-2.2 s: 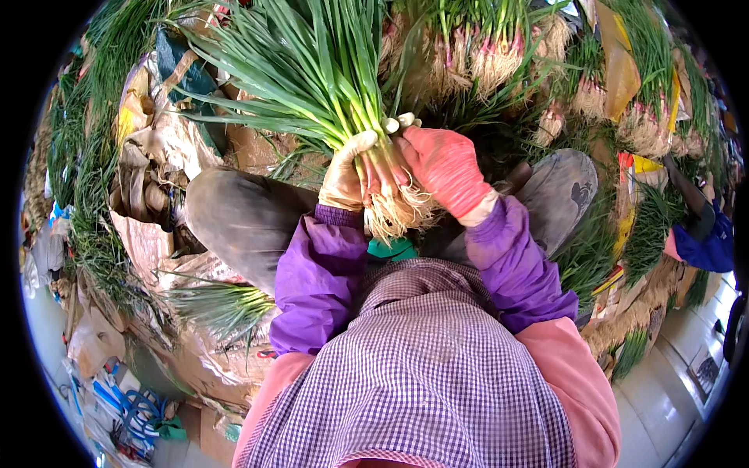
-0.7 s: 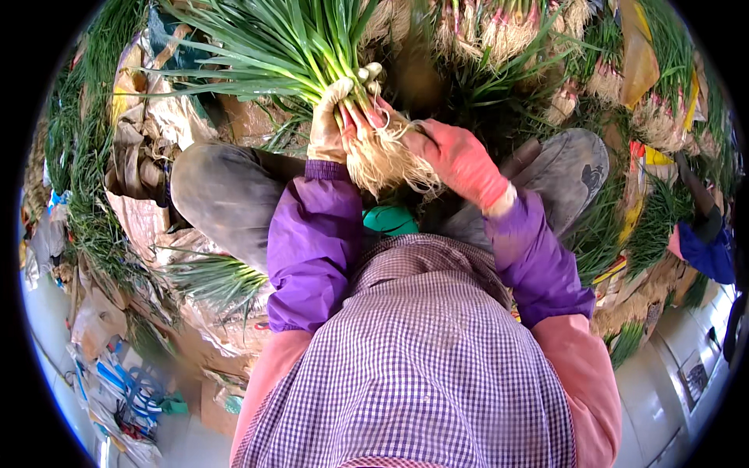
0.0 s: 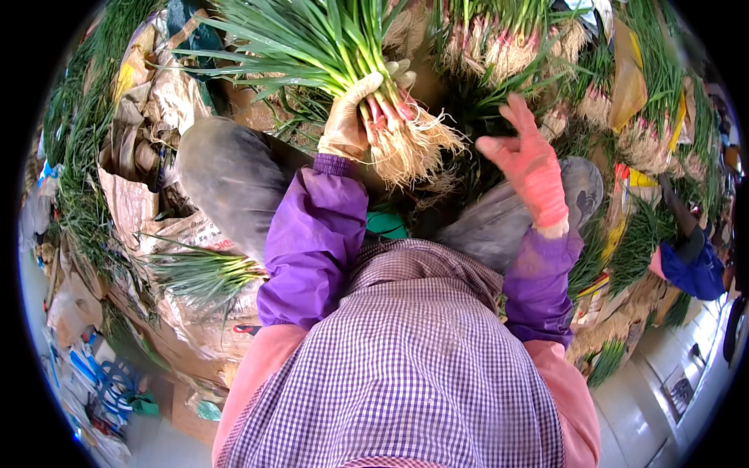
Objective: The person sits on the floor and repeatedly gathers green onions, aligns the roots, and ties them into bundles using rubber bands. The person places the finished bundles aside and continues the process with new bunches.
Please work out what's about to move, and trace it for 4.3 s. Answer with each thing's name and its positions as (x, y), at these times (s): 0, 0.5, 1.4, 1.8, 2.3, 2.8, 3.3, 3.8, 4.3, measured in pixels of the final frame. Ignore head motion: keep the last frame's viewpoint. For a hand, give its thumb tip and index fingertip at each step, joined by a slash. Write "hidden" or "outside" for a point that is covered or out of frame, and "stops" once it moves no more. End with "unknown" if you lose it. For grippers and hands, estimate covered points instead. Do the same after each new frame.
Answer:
large bunch of green onions: (357, 70) (413, 26) (433, 3) outside (147, 316) (241, 275) (237, 281) (187, 287) (187, 287)
left hand: (382, 76)/(395, 66) (403, 54)/(424, 33) (422, 178)/(465, 116) outside (124, 258)/(129, 250) (256, 272)/(258, 266) (248, 295)/(247, 299) (202, 24)/(220, 13) outside
right hand: (480, 147)/(518, 97) (431, 87)/(433, 45) (498, 33)/(463, 17) (533, 93)/(512, 58) (239, 211)/(151, 154) (372, 95)/(358, 46) (476, 141)/(488, 105) outside outside

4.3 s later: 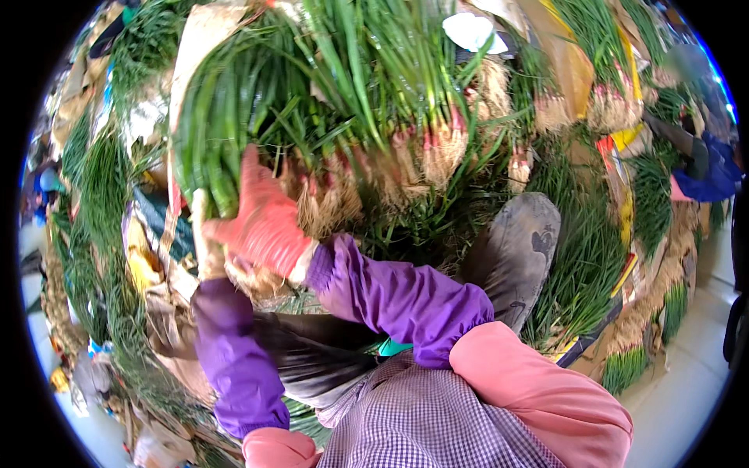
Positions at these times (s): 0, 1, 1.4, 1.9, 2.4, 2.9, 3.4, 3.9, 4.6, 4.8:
loose clump of green onions: (228, 181) (351, 125) (262, 180) (285, 119) (291, 244) stops
small bunch of green onions: hidden hidden hidden hidden (398, 188) (347, 237) (375, 238) (376, 247) (278, 223) (303, 194)
left hand: (189, 193)/(219, 182) (303, 132)/(323, 121) (228, 153)/(235, 145) (252, 101)/(247, 86) (395, 208)/(400, 194) (364, 243)/(377, 229) (367, 266)/(394, 252) (405, 273)/(403, 260) (295, 227)/(312, 205) (333, 186)/(344, 170)
right hand: (215, 226)/(260, 148) (404, 149)/(413, 125) (442, 191)/(433, 174) (406, 131)/(404, 130) (422, 238)/(415, 225) (424, 294)/(420, 266) (380, 217)/(358, 212) (378, 184)/(367, 195) (383, 196)/(396, 157) (390, 151)/(398, 143)

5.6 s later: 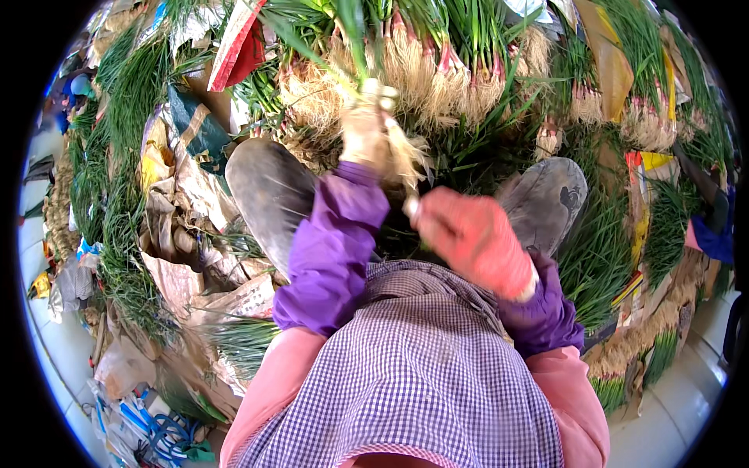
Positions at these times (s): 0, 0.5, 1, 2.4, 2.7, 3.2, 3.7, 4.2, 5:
small bunch of green onions: (360, 88) (390, 120) (370, 114) (400, 100) (395, 106) (403, 110) (392, 115) (368, 111) (390, 86)
left hand: (369, 82)/(381, 89) (411, 130)/(417, 129) (374, 122)/(394, 149) (419, 102)/(429, 116) (417, 110)/(425, 125) (428, 121)/(440, 124) (417, 122)/(429, 129) (370, 108)/(396, 120) (413, 77)/(432, 83)
right hand: (422, 217)/(426, 212) (414, 97)/(419, 100) (385, 103)/(382, 104) (418, 83)/(424, 83) (408, 87)/(415, 82) (453, 66)/(437, 66) (442, 64)/(439, 66) (477, 70)/(464, 77) (438, 121)/(442, 117)

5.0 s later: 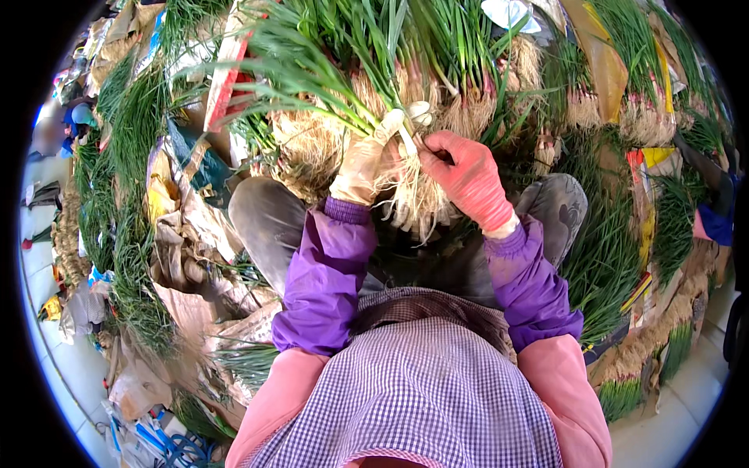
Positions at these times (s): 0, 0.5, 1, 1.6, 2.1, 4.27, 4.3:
small bunch of green onions: (374, 123) (342, 142) (364, 134) (372, 139) (375, 151) (342, 158) (342, 158)
left hand: (396, 113)/(417, 115) (384, 132)/(386, 121) (374, 136)/(404, 131) (401, 147)/(408, 153) (397, 155)/(399, 155) (377, 157)/(379, 151) (379, 158)/(380, 155)
right hand: (425, 154)/(430, 149) (452, 125)/(461, 116) (386, 102)/(383, 110) (382, 108)/(400, 115) (401, 122)/(413, 125) (380, 117)/(399, 125) (369, 124)/(393, 128)

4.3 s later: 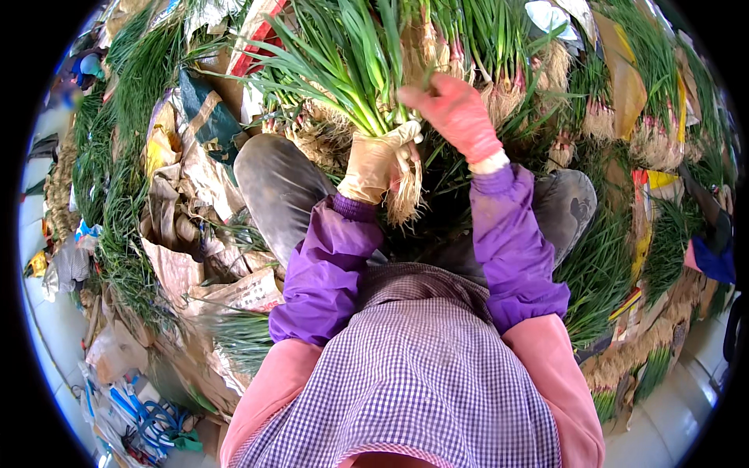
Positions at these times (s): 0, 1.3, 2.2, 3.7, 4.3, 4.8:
small bunch of green onions: (374, 119) (396, 138) (347, 101) (360, 111) (371, 110) (376, 117)
left hand: (413, 125)/(412, 123) (426, 167)/(428, 154) (379, 89)/(402, 80) (372, 105)/(386, 94) (404, 109)/(418, 105) (395, 122)/(409, 122)
right hand: (409, 90)/(430, 99) (422, 144)/(414, 120) (440, 63)/(443, 65) (466, 59)/(452, 65) (450, 107)/(455, 104) (405, 91)/(403, 101)

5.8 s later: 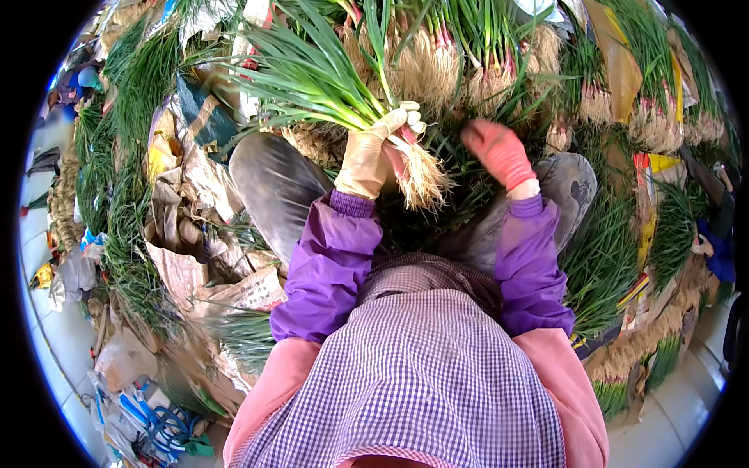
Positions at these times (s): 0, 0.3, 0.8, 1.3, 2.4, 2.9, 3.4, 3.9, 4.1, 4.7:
small bunch of green onions: (369, 115) (373, 119) (288, 76) (340, 107) (376, 127) (348, 128) (343, 122) (225, 92) (291, 89) (299, 107)
few green onion stalks: hidden hidden hidden hidden hidden hidden hidden hidden (427, 15) (476, 23)
left hand: (401, 112)/(411, 107) (405, 125)/(408, 125) (307, 69)/(328, 52) (371, 105)/(392, 97) (403, 122)/(416, 120) (359, 135)/(379, 134) (355, 123)/(372, 123) (272, 103)/(287, 82) (299, 90)/(306, 69) (306, 108)/(324, 90)
right hand: (457, 137)/(459, 135) (407, 108)/(412, 105) (440, 43)/(451, 44) (466, 67)/(465, 68) (461, 39)/(449, 46) (383, 103)/(369, 102) (387, 113)/(379, 93) (420, 196)/(419, 192) (416, 31)/(417, 32) (485, 50)/(486, 37)

